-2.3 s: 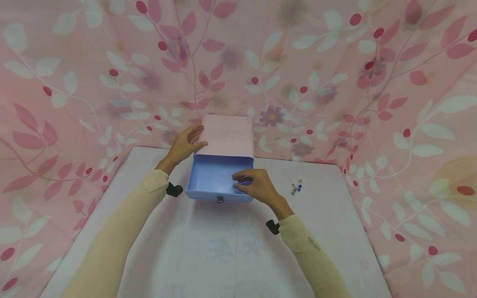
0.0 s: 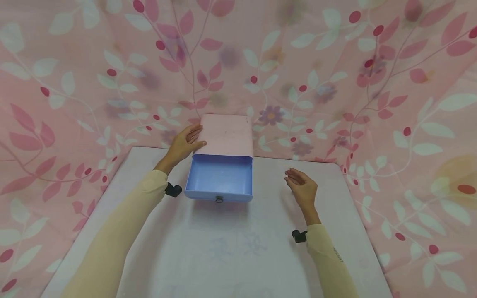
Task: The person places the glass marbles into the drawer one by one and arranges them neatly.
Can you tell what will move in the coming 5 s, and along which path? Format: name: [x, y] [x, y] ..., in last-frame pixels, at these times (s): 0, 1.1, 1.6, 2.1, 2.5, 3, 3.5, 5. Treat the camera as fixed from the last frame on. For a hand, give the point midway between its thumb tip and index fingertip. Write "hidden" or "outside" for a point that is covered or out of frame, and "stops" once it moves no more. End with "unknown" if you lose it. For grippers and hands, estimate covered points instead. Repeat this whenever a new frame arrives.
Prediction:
greenish glass marble: hidden hidden hidden hidden hidden hidden [292, 190] [271, 172]
right hand: [287, 175] [290, 186] [291, 187] [292, 191] [292, 191] [293, 191] [293, 186] [273, 170]

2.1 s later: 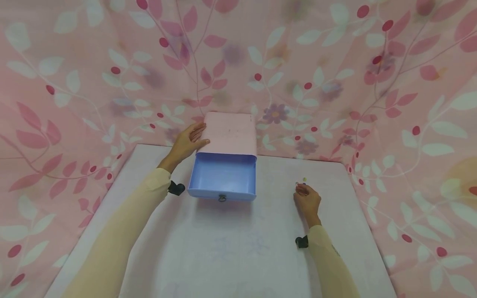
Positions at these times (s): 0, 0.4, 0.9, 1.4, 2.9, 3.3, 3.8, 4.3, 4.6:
greenish glass marble: hidden hidden hidden [296, 189] [275, 171] [264, 169] [254, 168] [246, 172] [242, 176]
right hand: [296, 190] [296, 191] [297, 190] [297, 186] [276, 169] [265, 165] [254, 166] [246, 171] [242, 173]

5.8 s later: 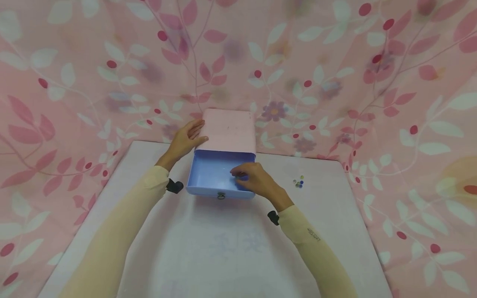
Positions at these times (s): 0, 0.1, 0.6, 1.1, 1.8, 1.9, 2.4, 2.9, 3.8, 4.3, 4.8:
right hand: [233, 178] [232, 179] [231, 180] [230, 181] [229, 180] [229, 180] [230, 179] [231, 172] [260, 164] [288, 166] [299, 173]

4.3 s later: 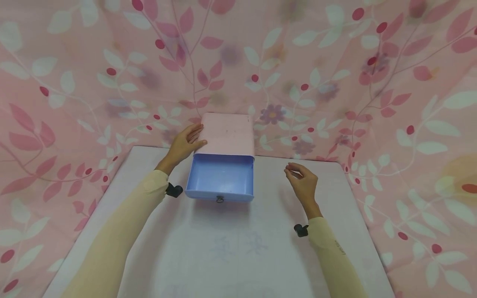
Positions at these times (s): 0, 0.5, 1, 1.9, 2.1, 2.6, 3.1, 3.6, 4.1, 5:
light blue glass marble: hidden hidden hidden hidden hidden [302, 187] [303, 185] [296, 181] [288, 171] [260, 166]
right hand: [286, 169] [298, 175] [300, 182] [300, 184] [301, 186] [301, 187] [303, 184] [297, 176] [288, 169] [259, 164]

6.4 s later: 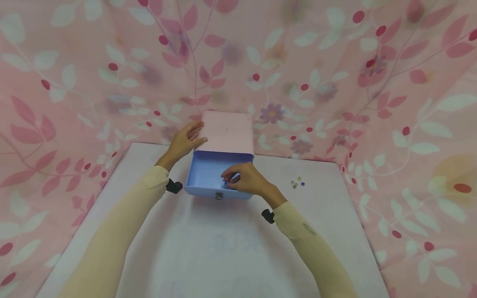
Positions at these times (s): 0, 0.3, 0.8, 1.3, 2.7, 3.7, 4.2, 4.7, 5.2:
dark blue glass marble: [303, 184] [303, 184] [303, 184] [303, 184] hidden [304, 183] [303, 180] [289, 169] [274, 163]
right hand: [223, 182] [221, 184] [221, 182] [236, 166] [301, 173] [304, 182] [303, 180] [289, 168] [273, 163]

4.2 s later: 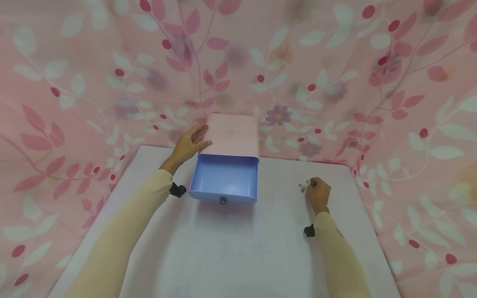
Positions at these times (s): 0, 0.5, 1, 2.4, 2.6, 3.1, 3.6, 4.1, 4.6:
dark blue glass marble: [312, 183] [297, 172] [280, 166] hidden hidden hidden [241, 193] stops
right hand: [311, 184] [296, 171] [279, 166] [234, 194] [234, 195] [234, 191] [260, 168] [295, 172] [303, 184]

